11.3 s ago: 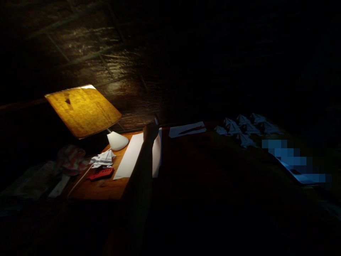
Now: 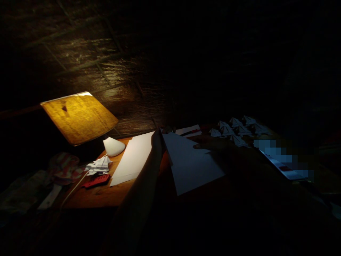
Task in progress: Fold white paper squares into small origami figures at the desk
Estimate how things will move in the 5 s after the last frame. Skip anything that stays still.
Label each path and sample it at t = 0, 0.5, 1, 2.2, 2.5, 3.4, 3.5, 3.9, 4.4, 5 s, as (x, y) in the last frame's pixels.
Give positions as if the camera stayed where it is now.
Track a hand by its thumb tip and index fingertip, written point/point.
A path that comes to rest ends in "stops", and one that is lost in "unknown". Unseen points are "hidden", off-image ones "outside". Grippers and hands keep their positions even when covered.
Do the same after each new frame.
left hand: (160, 123)/(167, 123) (156, 122)/(167, 125) (168, 122)/(175, 123) unknown
right hand: (194, 149)/(186, 142) (193, 155)/(185, 144) (195, 153)/(188, 144) (197, 154)/(188, 144) stops

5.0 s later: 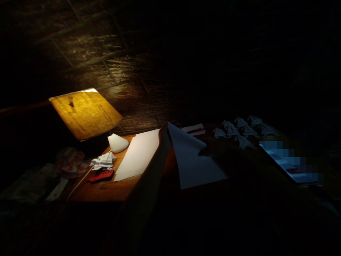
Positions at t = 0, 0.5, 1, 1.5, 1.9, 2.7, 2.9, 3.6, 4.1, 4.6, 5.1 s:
white paper sheet: (193, 159) (194, 160) (193, 160) (194, 157) (193, 157) (192, 156) (191, 157) (191, 156) (191, 155) (188, 151) (185, 146)
left hand: (172, 121)/(174, 119) (172, 122)/(175, 122) (171, 121)/(173, 122) (177, 121)/(175, 129) (175, 122)/(176, 124) unknown
right hand: (201, 154)/(191, 142) (201, 155)/(192, 142) (201, 155)/(193, 143) (201, 153)/(194, 142) (201, 153)/(192, 143) (198, 153)/(191, 143) (198, 153)/(192, 144) (199, 152)/(194, 142) (198, 153)/(192, 144) (196, 146)/(193, 145) (200, 136)/(201, 138)

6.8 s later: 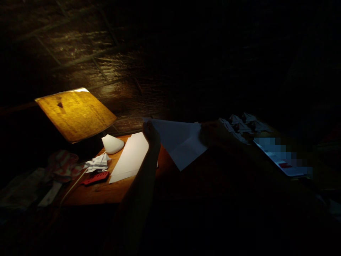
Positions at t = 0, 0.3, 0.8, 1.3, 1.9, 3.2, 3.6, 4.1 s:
white paper sheet: (182, 142) (183, 140) (185, 139) (191, 135) (187, 124) (194, 121) (193, 123) (193, 126)
left hand: (147, 119)/(151, 126) (161, 120)/(149, 120) (185, 132)/(183, 115) (191, 126)/(191, 120) (178, 119)/(171, 118) (174, 121)/(172, 123) stops
right hand: (201, 125)/(207, 132) (203, 124)/(207, 131) (204, 123)/(206, 130) (215, 108)/(213, 106) (200, 124)/(199, 125) (207, 119)/(215, 127) (207, 120)/(212, 126) (205, 121)/(210, 127)

